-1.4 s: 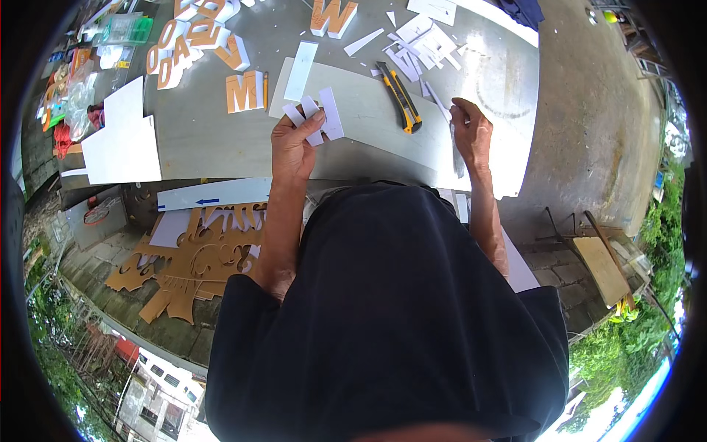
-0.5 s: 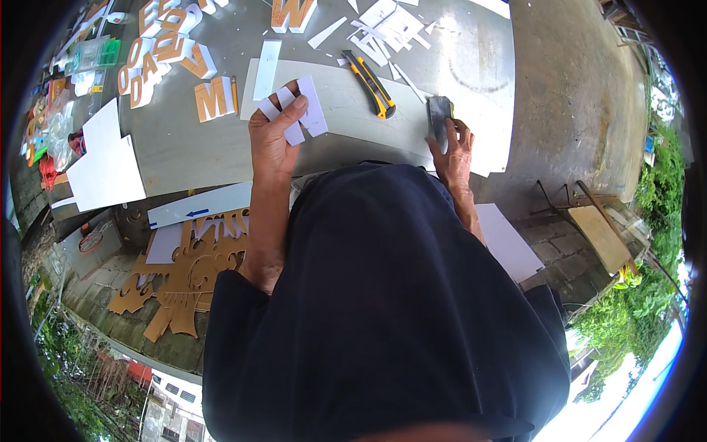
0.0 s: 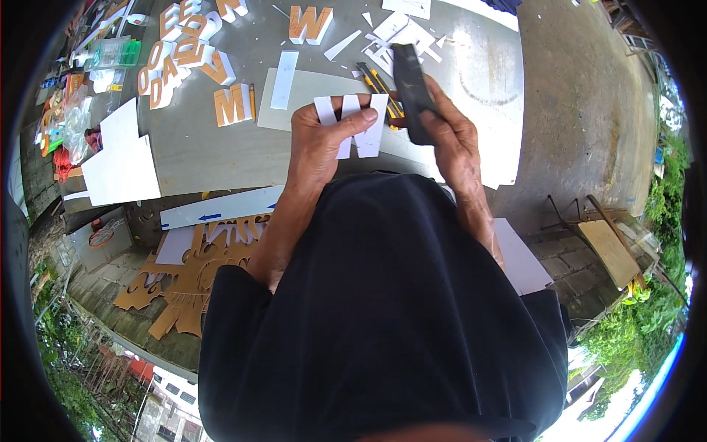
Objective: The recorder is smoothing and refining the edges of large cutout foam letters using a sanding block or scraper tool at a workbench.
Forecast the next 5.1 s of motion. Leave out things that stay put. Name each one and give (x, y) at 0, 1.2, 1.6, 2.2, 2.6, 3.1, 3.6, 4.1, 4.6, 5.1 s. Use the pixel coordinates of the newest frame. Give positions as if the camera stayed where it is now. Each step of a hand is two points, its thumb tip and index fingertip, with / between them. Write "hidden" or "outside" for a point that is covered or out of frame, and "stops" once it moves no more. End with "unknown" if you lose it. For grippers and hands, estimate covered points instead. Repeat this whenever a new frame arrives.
white foam letter W cutout: (352, 124) (343, 115) (331, 112) (331, 110) (329, 100) (340, 110) (342, 107) (323, 96) (308, 83) (316, 60)
dark gray sanding block: (413, 94) (377, 104) (371, 101) (344, 63) (383, 88) (357, 70) (367, 77) (372, 75) (344, 96) (348, 47)
left hand: (369, 116)/(365, 98) (364, 108)/(358, 94) (354, 96)/(349, 82) (353, 98)/(348, 80) (348, 85)/(339, 71) (360, 98)/(355, 83) (362, 95)/(357, 79) (343, 82)/(335, 64) (322, 66)/(314, 54) (332, 52)/(323, 38)
right hand: (426, 115)/(415, 79) (390, 111)/(377, 64) (396, 122)/(376, 75) (365, 99)/(357, 49) (391, 106)/(389, 72) (376, 95)/(368, 53) (386, 105)/(377, 61) (384, 93)/(378, 57) (359, 104)/(347, 62) (366, 57)/(365, 24)

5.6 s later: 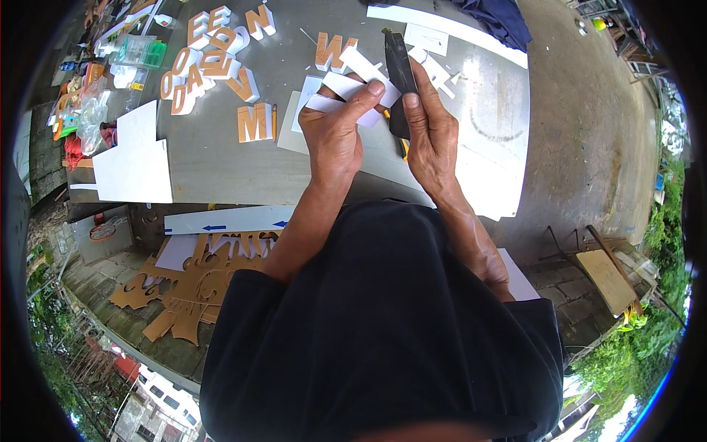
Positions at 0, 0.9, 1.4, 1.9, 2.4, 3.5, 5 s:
white foam letter W cutout: (353, 88) (373, 69) (376, 72) (355, 67) (365, 72) (351, 73) (384, 127)
dark gray sanding block: (400, 85) (412, 94) (425, 59) (411, 113) (405, 94) (394, 93) (426, 94)
left hand: (375, 87)/(363, 74) (400, 70)/(385, 56) (406, 75)/(393, 60) (374, 65)/(364, 54) (383, 70)/(371, 59) (366, 66)/(352, 54) (382, 113)/(375, 95)
right hand: (405, 95)/(409, 59) (420, 103)/(438, 63) (417, 94)/(434, 53) (420, 128)/(428, 88) (407, 112)/(415, 77) (404, 124)/(408, 85) (432, 95)/(420, 80)

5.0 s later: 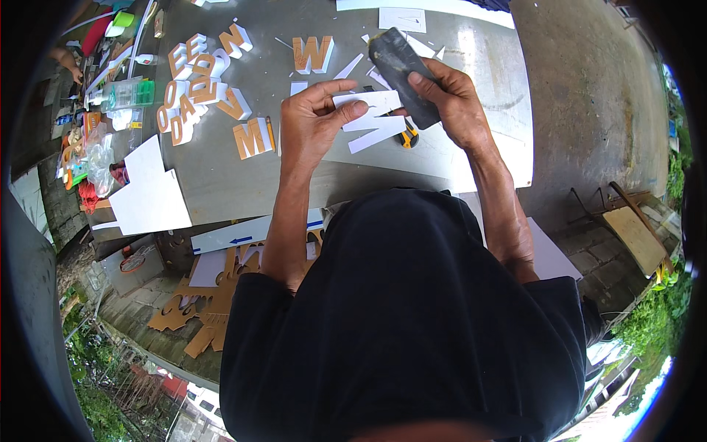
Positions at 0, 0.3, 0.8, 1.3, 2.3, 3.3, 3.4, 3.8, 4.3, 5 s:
white foam letter W cutout: (370, 119) (372, 127) (370, 135) (383, 135) (373, 142) (383, 125) (384, 126) (390, 131) (386, 133) (385, 134)
dark gray sanding block: (405, 77) (404, 97) (406, 109) (397, 104) (389, 115) (411, 109) (410, 110) (406, 102) (408, 119) (405, 120)
left hand: (364, 106)/(355, 89) (364, 114)/(359, 102) (364, 115)/(362, 109) (383, 116)/(377, 109) (383, 112)/(377, 109) (387, 117)/(378, 102) (388, 121)/(381, 105) (401, 128)/(399, 119) (395, 119)/(393, 112) (400, 127)/(396, 120)
right hand: (411, 77)/(397, 64) (412, 94)/(402, 78) (413, 112)/(401, 89) (402, 116)/(400, 94) (397, 123)/(394, 95) (417, 116)/(416, 89) (417, 117)/(416, 89) (414, 112)/(409, 82) (410, 128)/(403, 90) (414, 129)/(407, 90)

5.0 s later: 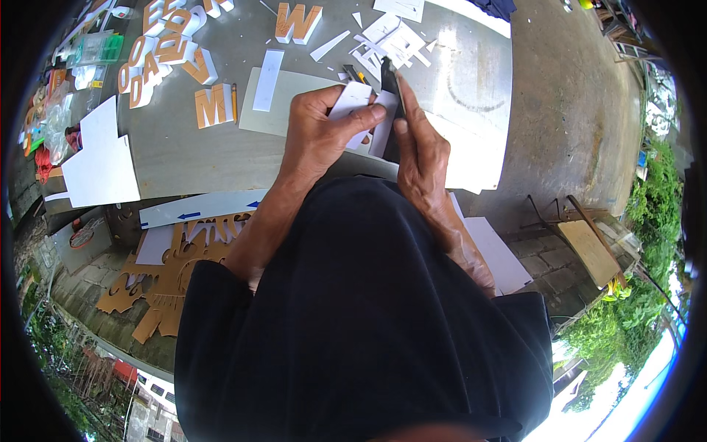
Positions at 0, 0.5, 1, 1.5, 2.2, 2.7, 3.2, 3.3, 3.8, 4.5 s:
white foam letter W cutout: (365, 118) (365, 121) (333, 104) (346, 102) (324, 86) (344, 106) (338, 107) (334, 108) (361, 101) (356, 72)
dark gray sanding block: (391, 106) (390, 104) (391, 116) (379, 94) (387, 115) (361, 65) (391, 128) (396, 135) (389, 117) (403, 106)
left hand: (383, 112)/(379, 105) (379, 113)/(377, 104) (345, 91)/(343, 83) (364, 95)/(361, 85) (337, 73)/(334, 64) (364, 101)/(359, 90) (358, 109)/(352, 99) (353, 105)/(347, 94) (380, 107)/(370, 73) (362, 82)/(352, 65)
right hand: (398, 117)/(400, 75) (397, 116)/(400, 75) (398, 126)/(399, 90) (386, 102)/(385, 63) (397, 121)/(398, 82) (386, 107)/(375, 56) (400, 136)/(387, 101) (408, 136)/(397, 103) (388, 103)/(388, 85) (411, 103)/(414, 75)

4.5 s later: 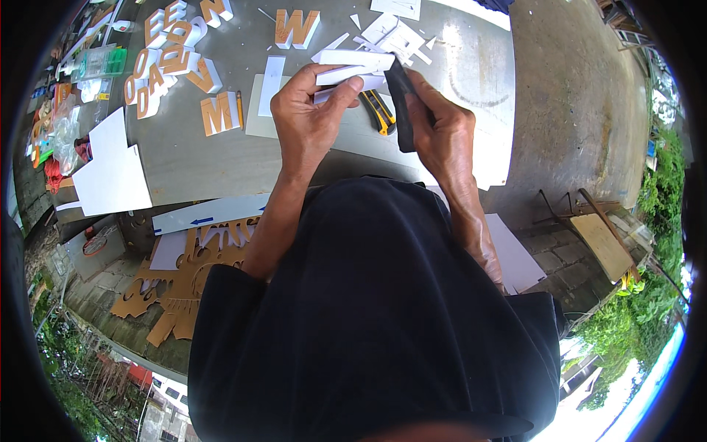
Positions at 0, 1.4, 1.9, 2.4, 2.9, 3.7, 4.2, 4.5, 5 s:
white foam letter W cutout: (353, 73) (359, 110) (364, 119) (363, 104) (371, 111) (387, 121) (383, 118) stops
dark gray sanding block: (402, 104) (403, 154) (405, 168) (396, 117) (395, 116) (407, 125) (401, 122) (408, 123) (407, 126)
left hand: (359, 82)/(350, 66) (371, 104)/(361, 89) (376, 115)/(367, 99) (372, 111)/(363, 94) (384, 119)/(378, 105) (393, 126)/(389, 114) (392, 126)/(388, 110) stops
right hand: (411, 101)/(412, 73) (404, 146)/(392, 119) (420, 140)/(391, 128) (402, 124)/(394, 106) (399, 123)/(398, 104) (401, 136)/(401, 118) (401, 140)/(401, 122) (398, 144)/(397, 123) (397, 145)/(395, 125)

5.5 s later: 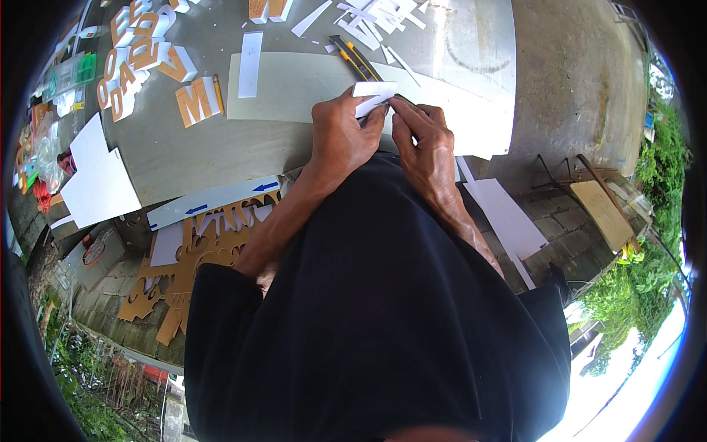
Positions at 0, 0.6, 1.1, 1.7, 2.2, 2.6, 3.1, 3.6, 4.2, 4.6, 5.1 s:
white foam letter W cutout: (374, 97) (368, 99) (354, 92) (364, 97) (353, 93) (372, 104) (371, 118) (353, 115) (364, 148) (372, 124) (354, 111)
dark gray sanding block: (402, 101) (395, 102) (410, 108) (403, 108) (428, 89) (401, 77) (397, 71) (393, 101) (392, 124) (405, 122) (393, 100)
left hand: (383, 105)/(380, 89) (380, 105)/(376, 90) (376, 100)/(373, 85) (379, 106)/(377, 89) (356, 84)/(368, 84) (377, 98)/(374, 87) (369, 122)/(384, 92) (365, 113)/(353, 98) (377, 154)/(369, 130) (383, 130)/(375, 99) (378, 121)/(369, 105)
right hand: (396, 120)/(393, 101) (395, 121)/(392, 103) (413, 115)/(405, 96) (405, 120)/(397, 102) (438, 99)/(429, 83) (396, 84)/(395, 63) (389, 96)/(383, 79) (403, 112)/(393, 92) (400, 149)/(392, 125) (403, 127)/(400, 116) (399, 125)/(397, 102)

